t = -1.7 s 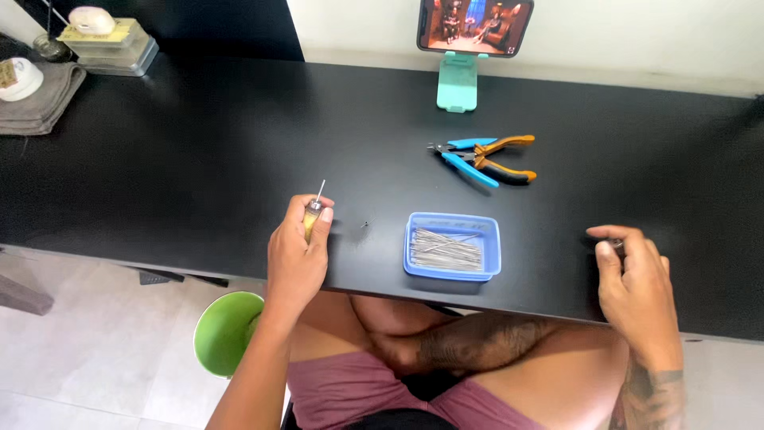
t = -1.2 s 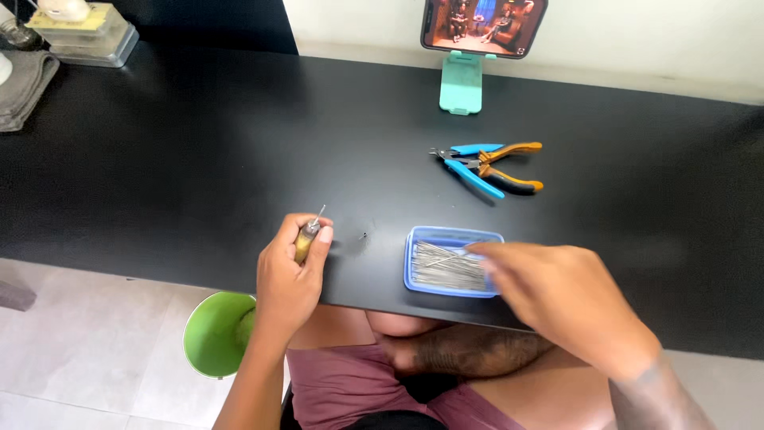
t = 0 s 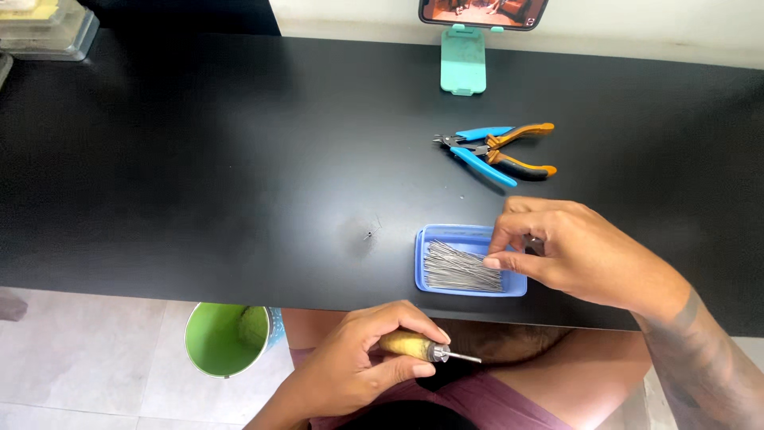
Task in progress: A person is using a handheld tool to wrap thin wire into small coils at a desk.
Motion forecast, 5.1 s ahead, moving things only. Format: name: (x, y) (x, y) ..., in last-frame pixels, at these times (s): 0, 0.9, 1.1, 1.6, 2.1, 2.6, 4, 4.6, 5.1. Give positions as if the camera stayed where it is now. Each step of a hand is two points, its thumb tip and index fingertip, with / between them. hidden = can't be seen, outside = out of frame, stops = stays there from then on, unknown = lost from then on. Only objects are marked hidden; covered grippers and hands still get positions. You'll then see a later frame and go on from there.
yellow-handled coiling mandrel: (420, 348) (467, 393) (466, 395) (468, 410) (447, 344) (432, 320) (469, 321) (462, 317) (451, 313)
brown cylindrical winding tool: (534, 246) (560, 303) (554, 304) (556, 306) (576, 271) (526, 316) (524, 319) stops
thin wire piece: hidden (512, 391) (507, 393) (509, 389) (470, 308) (454, 271) (492, 366) (487, 340) (487, 330)
left hand: (431, 366)/(442, 342) (484, 401)/(495, 395) (478, 399)/(493, 397) (478, 422)/(506, 419) (450, 350)/(472, 341) (447, 329)/(462, 317) (481, 329)/(485, 311) (456, 307)/(497, 308) (461, 309)/(501, 308)
right hand: (487, 264)/(496, 267) (540, 368)/(520, 368) (531, 367)/(510, 370) (532, 370)/(509, 370) (558, 289)/(585, 262) (520, 331)/(532, 311) (534, 337)/(536, 311) (536, 325)/(528, 327) (548, 320)/(547, 339)

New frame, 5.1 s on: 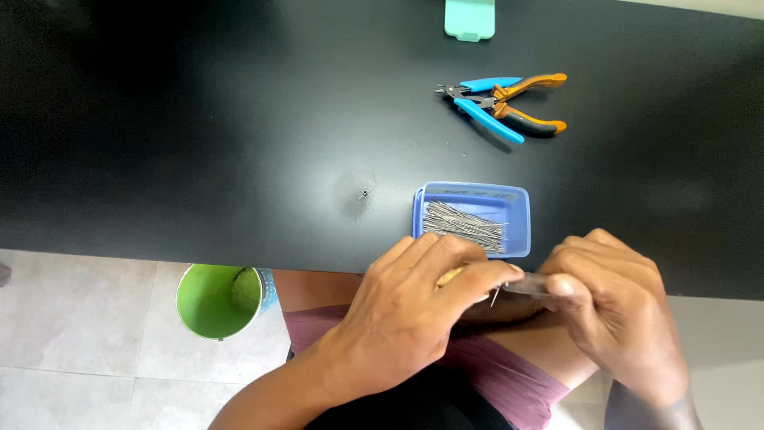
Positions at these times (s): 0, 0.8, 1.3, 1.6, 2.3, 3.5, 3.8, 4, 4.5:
yellow-handled coiling mandrel: (456, 277) (477, 282) (474, 275) (463, 266) (313, 217) (438, 330) (448, 340) (450, 343) (463, 360)
thin wire piece: (495, 294) (503, 267) (499, 282) (503, 272) (358, 205) (366, 204) stops
thin wire piece: hidden hidden hidden hidden hidden (490, 342) (492, 340) (490, 340) (500, 327)
left hand: (467, 273)/(511, 271) (474, 276)/(486, 274) (474, 269)/(488, 265) (480, 285)/(457, 258) (321, 195)/(294, 212) (457, 336)/(469, 332) (464, 351)/(476, 342) (465, 361)/(476, 346) (466, 371)/(492, 365)
right hand: (562, 283)/(554, 304) (541, 296)/(544, 273) (508, 283)/(529, 268) (530, 277)/(531, 300) (484, 226)/(512, 225) (507, 325)/(512, 327) (495, 329)/(502, 334) (490, 330)/(503, 338) (489, 333)/(506, 344)

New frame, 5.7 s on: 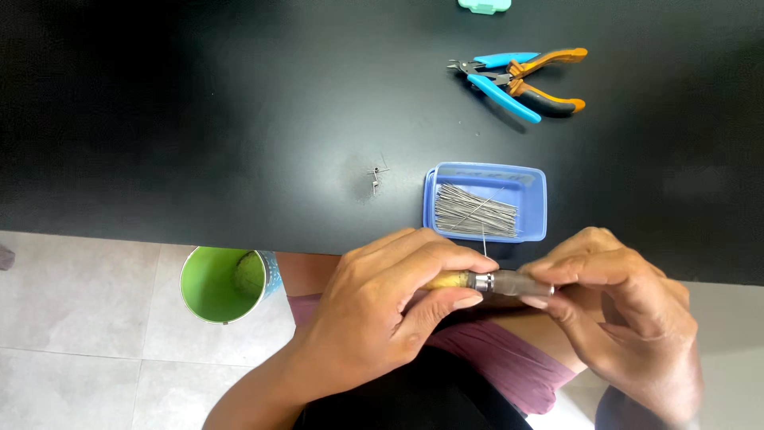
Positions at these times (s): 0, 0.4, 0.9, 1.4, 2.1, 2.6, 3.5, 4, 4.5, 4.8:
yellow-handled coiling mandrel: (458, 279) (486, 275) (465, 270) (454, 262) (473, 271) (478, 270) (316, 201) (382, 273) (436, 303) (450, 329)
brown cylindrical winding tool: (523, 284) (525, 273) (527, 269) (529, 265) (532, 265) (533, 267) hidden hidden (588, 220) (575, 232)
thin wire piece: (485, 245) (498, 271) (494, 302) (496, 288) (504, 255) (506, 277) (363, 188) stops
left hand: (477, 288)/(485, 269) (480, 269)/(494, 262) (474, 264)/(498, 258) (451, 261)/(501, 258) (473, 265)/(477, 259) (478, 265)/(492, 261) (336, 177)/(300, 183) (402, 257)/(385, 256) (443, 314)/(459, 302) (465, 333)/(479, 331)
right hand: (535, 294)/(545, 276) (550, 277)/(543, 289) (533, 264)/(528, 268) (540, 291)/(523, 242) (540, 282)/(548, 261) (514, 277)/(533, 266) (514, 208)/(496, 187) (502, 213)/(507, 211) (529, 251)/(537, 256) (537, 308)/(526, 305)

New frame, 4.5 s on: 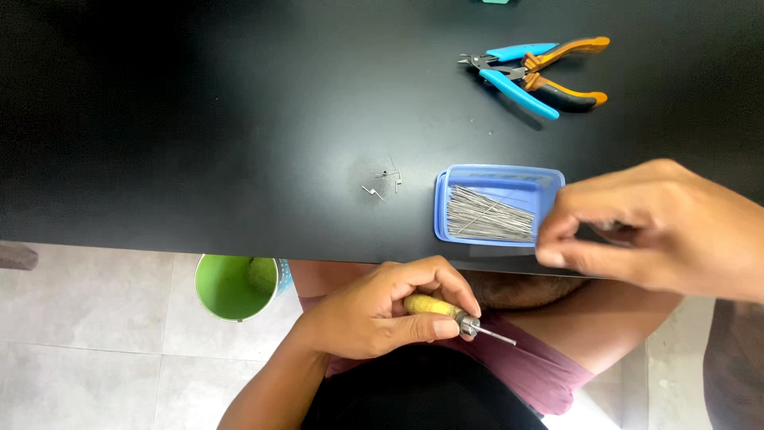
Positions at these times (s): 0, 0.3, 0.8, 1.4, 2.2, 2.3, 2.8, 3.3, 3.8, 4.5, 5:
yellow-handled coiling mandrel: (448, 314) (462, 344) (470, 365) (491, 382) (441, 291) (441, 292) (447, 299) (477, 295) (462, 286) (483, 282) (480, 280)
brown cylindrical winding tool: (611, 227) (598, 240) (573, 264) (585, 260) (553, 282) (553, 285) (518, 299) (530, 285) (533, 285) (535, 277) (534, 273)
thin wire piece: hidden (523, 346) (520, 361) (527, 349) (468, 240) (465, 240) (474, 254) (499, 289) (499, 322) (510, 296) (506, 290)
left hand: (455, 327)/(472, 313) (479, 349)/(493, 345) (486, 391)/(498, 369) (493, 390)/(517, 382) (463, 304)/(473, 281) (461, 305)/(471, 280) (466, 314)/(480, 285) (478, 289)/(486, 282) (465, 279)/(505, 278) (478, 276)/(496, 271) (480, 275)/(491, 272)
right hand: (547, 259)/(555, 264) (556, 323)/(544, 319) (544, 336)/(529, 331) (558, 334)/(539, 333) (548, 307)/(584, 280) (542, 312)/(583, 286) (529, 306)/(543, 300) (546, 297)/(542, 289) (564, 299)/(555, 295) (541, 287)/(564, 272) (544, 280)/(560, 269)

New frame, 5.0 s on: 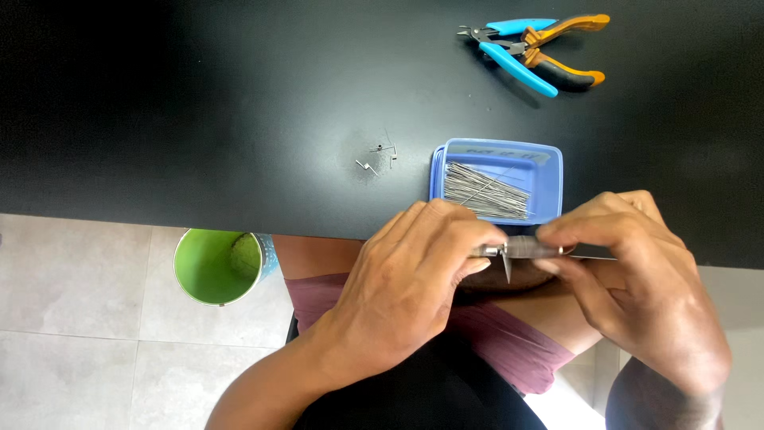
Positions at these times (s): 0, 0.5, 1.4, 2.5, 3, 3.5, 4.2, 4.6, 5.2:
yellow-handled coiling mandrel: (482, 251) (466, 248) (315, 182) (440, 286) (455, 307) (471, 333) (427, 260) (438, 266) (471, 262)
brown cylindrical winding tool: (534, 247) (534, 248) hidden (583, 196) hidden hidden (557, 269) (523, 264) (532, 261)
thin wire piece: (506, 263) (505, 257) (364, 169) (392, 159) stops
thin wire piece: hidden hidden hidden hidden (505, 300) (513, 294) (454, 208) (468, 211) (504, 261)
left hand: (482, 247)/(495, 242) (476, 244)/(504, 230) (340, 149)/(309, 165) (449, 298)/(467, 282) (472, 317)/(484, 310) (474, 339)/(499, 330) (444, 269)/(462, 256) (460, 279)/(473, 255) (489, 272)/(495, 252)
right hand: (542, 254)/(560, 243) (518, 258)/(539, 239) (538, 179)/(515, 178) (525, 224)/(530, 239) (511, 294)/(524, 298) (503, 302)/(517, 311) (542, 286)/(528, 249) (521, 300)/(560, 261) (560, 260)/(563, 278)

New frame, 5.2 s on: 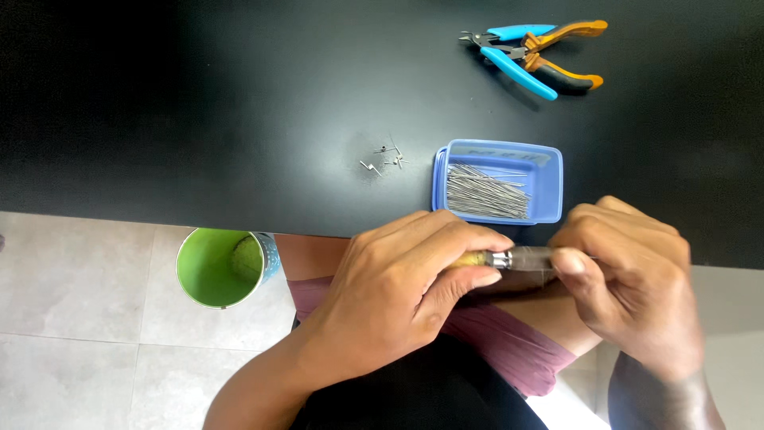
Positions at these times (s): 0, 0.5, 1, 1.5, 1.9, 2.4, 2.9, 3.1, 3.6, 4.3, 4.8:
yellow-handled coiling mandrel: (475, 258) (493, 255) (464, 245) (465, 246) (464, 246) (477, 247) (423, 220) (342, 186) (359, 237) (450, 298) (460, 321)
brown cylindrical winding tool: (535, 258) (536, 252) (535, 250) (534, 248) (536, 249) (540, 249) (548, 241) (593, 180) hidden hidden hidden
thin wire piece: (507, 258) (507, 291) (502, 269) (500, 261) (509, 253) (512, 248) (464, 229) (387, 185) (383, 155) stops
left hand: (493, 268)/(499, 249) (482, 245)/(513, 240) (459, 247)/(515, 238) (474, 241)/(506, 240) (459, 241)/(512, 241) (488, 252)/(489, 239) (447, 206)/(410, 209) (371, 159)/(341, 175) (378, 218)/(361, 220) (463, 303)/(480, 300) (477, 334)/(486, 327)
right hand: (563, 256)/(565, 275) (566, 251)/(561, 269) (567, 255)/(561, 264) (559, 253)/(548, 258) (565, 243)/(559, 258) (537, 262)/(538, 257) (544, 268)/(559, 237) (566, 187)/(535, 160) (498, 194)/(513, 192) (542, 290)/(538, 285) (516, 312)/(511, 301)

